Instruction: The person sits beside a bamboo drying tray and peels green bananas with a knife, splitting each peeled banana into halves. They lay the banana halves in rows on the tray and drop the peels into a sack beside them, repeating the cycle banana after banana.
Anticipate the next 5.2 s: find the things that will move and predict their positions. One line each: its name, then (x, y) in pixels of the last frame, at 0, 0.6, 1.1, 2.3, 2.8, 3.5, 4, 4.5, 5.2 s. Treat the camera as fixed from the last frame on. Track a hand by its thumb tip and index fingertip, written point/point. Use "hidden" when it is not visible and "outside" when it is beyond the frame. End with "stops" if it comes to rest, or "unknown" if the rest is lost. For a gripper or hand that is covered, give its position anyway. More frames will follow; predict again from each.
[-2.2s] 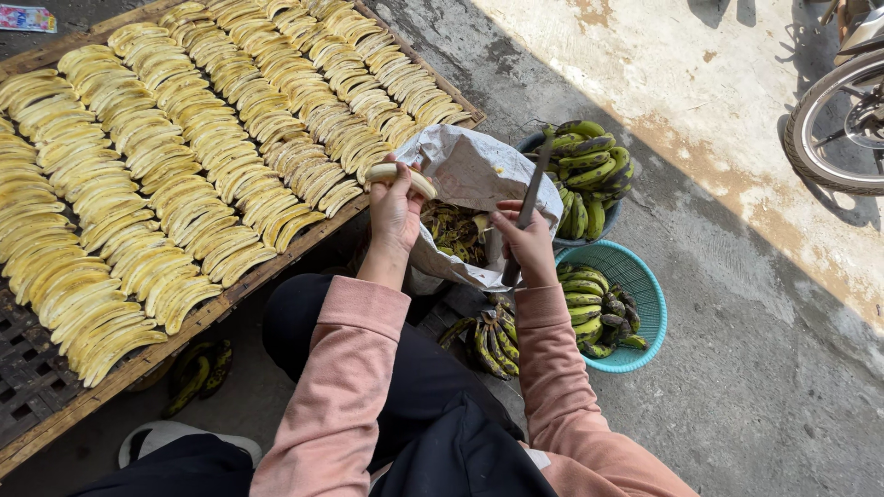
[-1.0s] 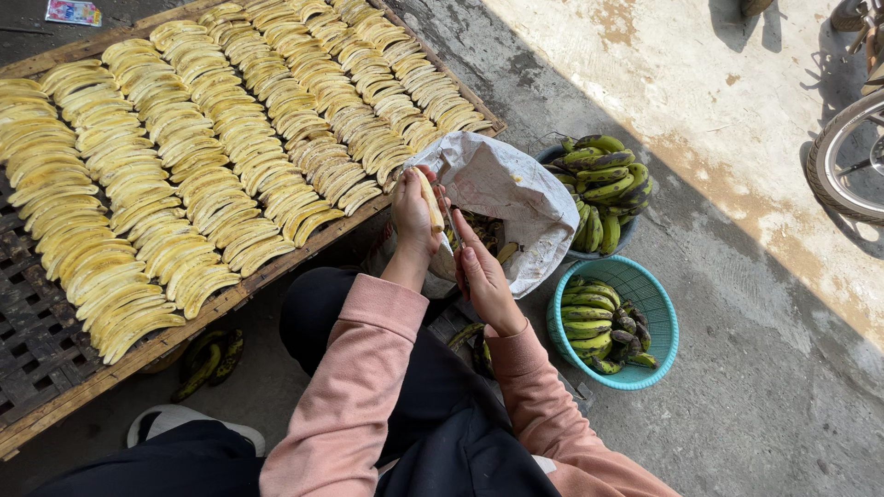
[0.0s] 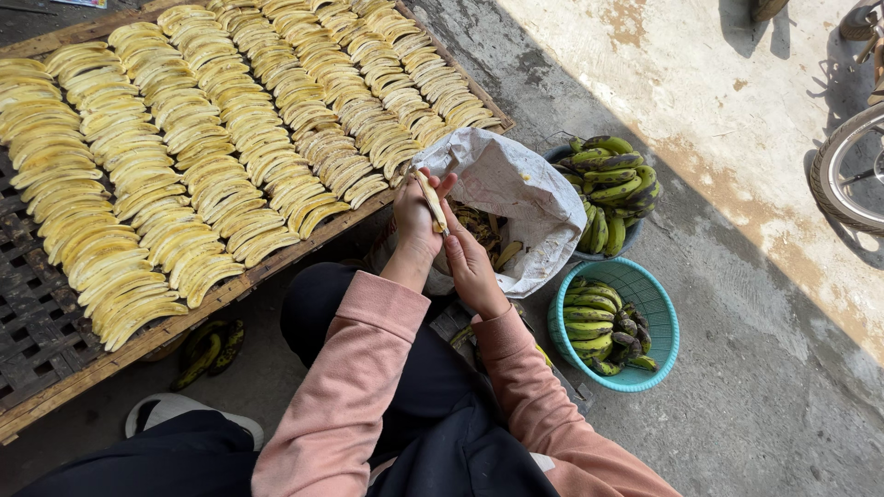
kitchen knife with dark handle: (435, 221) (429, 199) (468, 173) (645, 350) (628, 350) (608, 322) (517, 204) (518, 195) (484, 217)
small banana: (431, 202) (433, 209) (401, 195) (155, 277) stops
small banana: hidden hidden hidden hidden hidden (528, 274) (512, 197) (493, 190) (458, 184)
left hand: (411, 173)/(425, 171) (421, 180)/(432, 174) (426, 181)/(425, 180) (532, 324)/(530, 319) (520, 311)/(518, 301) (549, 282)/(528, 254) (496, 207)/(504, 189) (477, 190)/(494, 171) (448, 161)/(455, 166)
right hand: (446, 237)/(443, 203) (436, 222)/(436, 190) (470, 196)/(487, 149) (637, 364)/(662, 347) (622, 365)/(640, 349) (604, 331)/(620, 312) (517, 225)/(537, 190) (531, 192)/(509, 195) (488, 233)/(510, 190)

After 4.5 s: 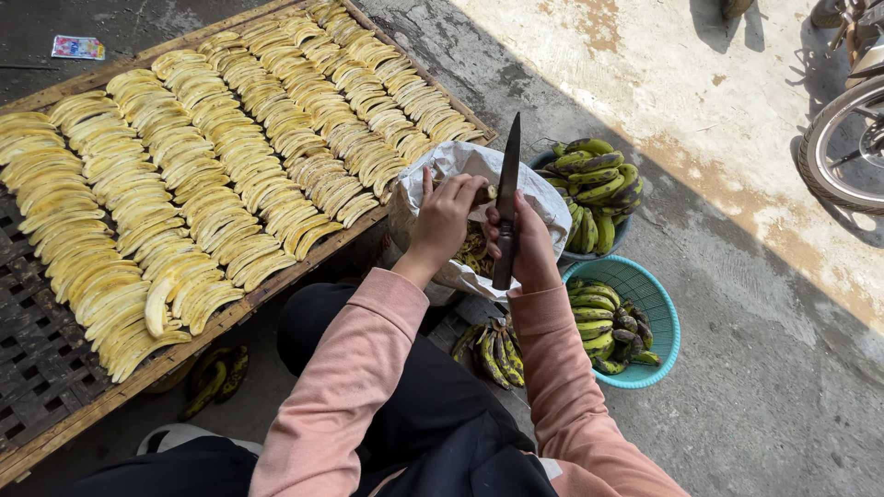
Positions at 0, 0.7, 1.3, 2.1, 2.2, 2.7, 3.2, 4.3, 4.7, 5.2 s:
kitchen knife with dark handle: (507, 197) (475, 220) (449, 212) (496, 204) (507, 186) (479, 178) (506, 169) (502, 171) (506, 175) (485, 153)
small banana: (482, 195) (448, 192) (448, 195) (450, 180) (449, 175) (462, 186) (463, 185) (457, 181) (449, 179) (459, 182)
left hand: (467, 196)/(481, 177) (436, 171)/(444, 176) (443, 178)/(443, 178) (456, 183)/(465, 164) (458, 183)/(461, 160) (454, 181)/(471, 181) (463, 178)/(463, 167) (455, 178)/(460, 165) (444, 172)/(449, 158) (460, 179)/(458, 161)
right hand: (519, 194)/(499, 199) (480, 236)/(498, 192) (461, 229)/(459, 189) (500, 193)/(498, 176) (492, 194)/(495, 176) (474, 183)/(479, 181) (487, 175)/(481, 184) (478, 187)/(481, 184) (486, 190)/(489, 193) (468, 175)/(472, 172)

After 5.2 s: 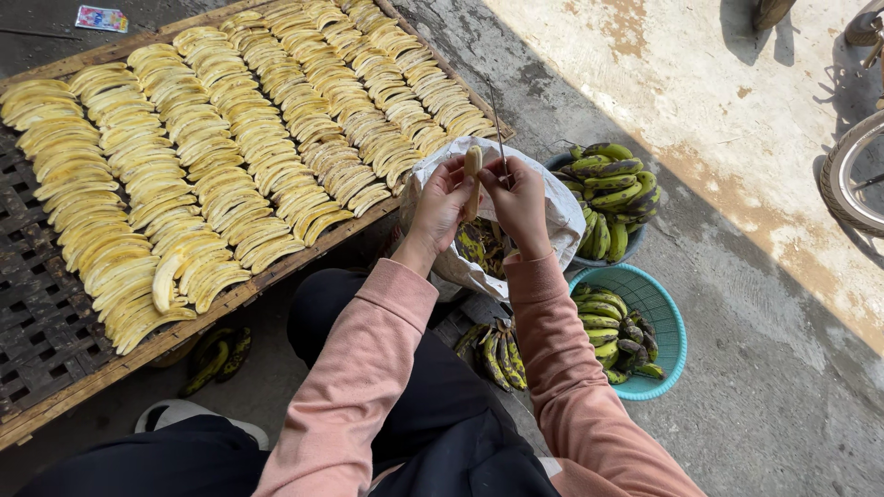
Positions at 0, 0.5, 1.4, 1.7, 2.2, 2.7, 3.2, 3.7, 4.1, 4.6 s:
kitchen knife with dark handle: (501, 152) (511, 193) (550, 201) (558, 199) (572, 195) (550, 181) (523, 163) (520, 171) (535, 168) (541, 185)
small banana: (472, 179) (399, 160) (418, 184) (417, 187) (423, 189) (428, 196) (489, 199) (504, 206) (469, 185) (450, 184)
left hand: (473, 176)/(472, 158) (414, 151)/(398, 140) (394, 156)/(404, 151) (396, 160)/(408, 151) (404, 163)/(416, 157) (408, 161)/(418, 155) (519, 212)/(508, 190) (521, 217)/(518, 205) (476, 197)/(472, 189) (446, 200)/(436, 195)
right hand: (482, 173)/(487, 171) (496, 211)/(505, 208) (545, 220)/(550, 198) (561, 223)/(581, 193) (570, 211)/(600, 185) (567, 201)/(577, 145) (512, 209)/(574, 124) (513, 207)/(565, 122) (522, 208)/(593, 132) (524, 215)/(591, 148)

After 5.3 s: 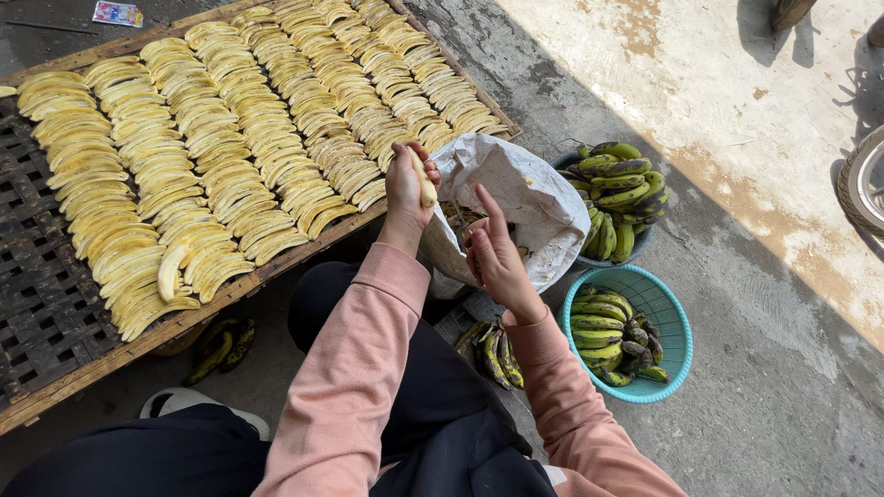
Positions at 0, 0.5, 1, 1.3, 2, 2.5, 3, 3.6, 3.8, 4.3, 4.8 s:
kitchen knife with dark handle: (466, 232) (433, 214) (424, 209) (407, 186) (404, 168) (524, 245) (585, 288) (626, 323) (583, 332) (454, 21) (517, 174)
small banana: (421, 177) (414, 177) (413, 183) (415, 188) (387, 195) (283, 229) (186, 259) stops
small banana: hidden hidden hidden hidden hidden hidden hidden hidden hidden (549, 298) (471, 132)
left hand: (392, 136)/(417, 143) (384, 143)/(408, 145) (384, 149)/(405, 151) (391, 152)/(414, 163) (407, 170)/(410, 166) (178, 224)/(172, 223) (266, 180)/(229, 146) (524, 377)/(543, 358) (522, 367)/(536, 354) (566, 308)/(571, 278) (480, 148)/(461, 118)
right hand: (477, 232)/(482, 191) (439, 230)/(434, 192) (431, 225)/(429, 186) (427, 214)/(423, 179) (416, 192)/(420, 143) (523, 258)/(548, 222) (582, 300)/(617, 272) (625, 340)/(660, 320) (568, 294)/(577, 261) outside (525, 167)/(524, 136)

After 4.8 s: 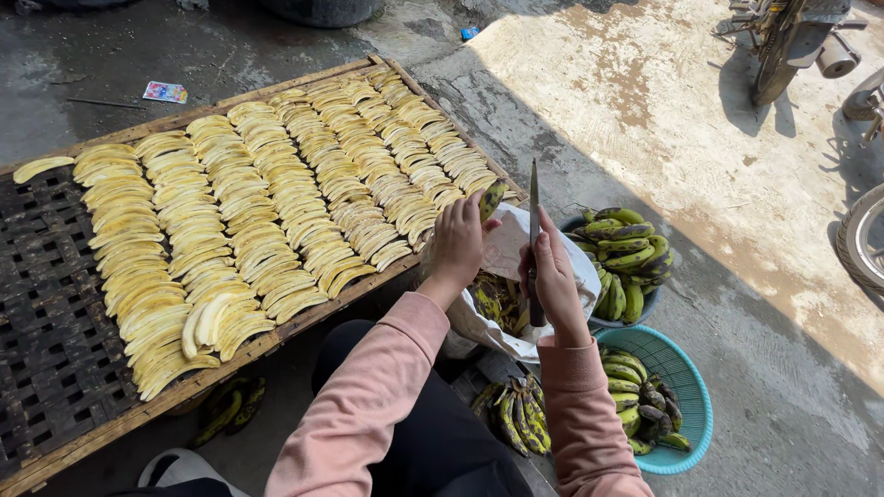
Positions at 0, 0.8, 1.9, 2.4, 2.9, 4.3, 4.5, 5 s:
kitchen knife with dark handle: (535, 242) (528, 238) (534, 210) (552, 262) (522, 221) (561, 255) (509, 278) (441, 275)
small banana: (489, 202) (485, 225) (500, 235) (453, 217) (497, 231) (491, 231) (456, 240) (430, 240)
left hand: (498, 216)/(479, 189) (486, 232)/(501, 218) (503, 241)/(502, 223) (442, 213)/(444, 199) (500, 245)/(500, 227) (488, 234)/(479, 207) (433, 205)/(446, 198) (401, 207)/(430, 204)
right hand: (543, 235)/(539, 206) (541, 223)/(518, 250) (509, 214)/(509, 215) (526, 260)/(525, 259) (505, 225)/(510, 225) (560, 261)/(561, 247) (516, 280)/(512, 253) (452, 294)/(449, 257)

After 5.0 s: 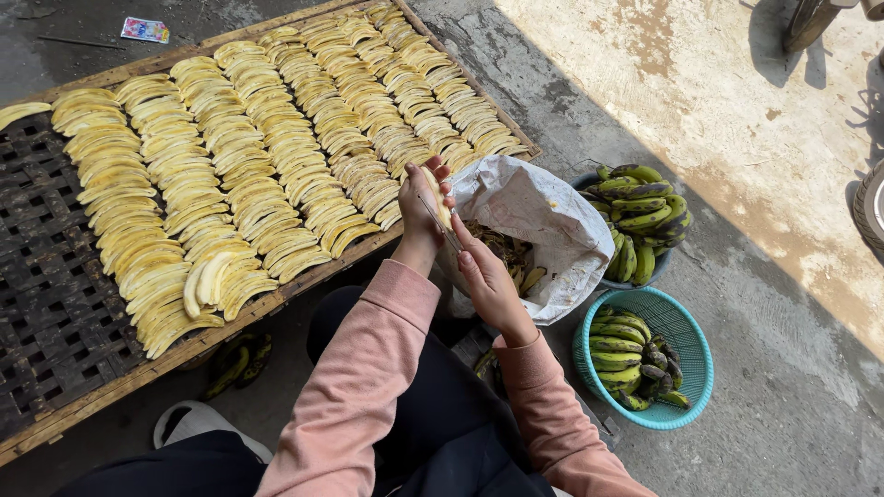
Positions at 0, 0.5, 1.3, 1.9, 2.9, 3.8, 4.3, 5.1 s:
kitchen knife with dark handle: (449, 235) (438, 218) (401, 183) (546, 267) (627, 395) (573, 291) (547, 248) (541, 232)
small banana: (437, 197) (439, 204) (408, 214) (214, 280) (237, 280) stops
small green banana: hidden hidden hidden hidden hidden (544, 271) (516, 229) (500, 216)
left hand: (406, 161)/(437, 158) (415, 169)/(438, 167) (433, 182)/(429, 170) (243, 236)/(229, 223) (494, 367)/(491, 365) (545, 283)/(553, 251) (503, 244)/(529, 223) (505, 241)/(521, 222)
right hand: (460, 255)/(457, 216) (457, 248)/(455, 212) (431, 228)/(436, 186) (547, 284)/(571, 246) (630, 375)/(646, 362) (584, 296)/(578, 263) (555, 253)/(545, 235) (554, 225)/(532, 237)

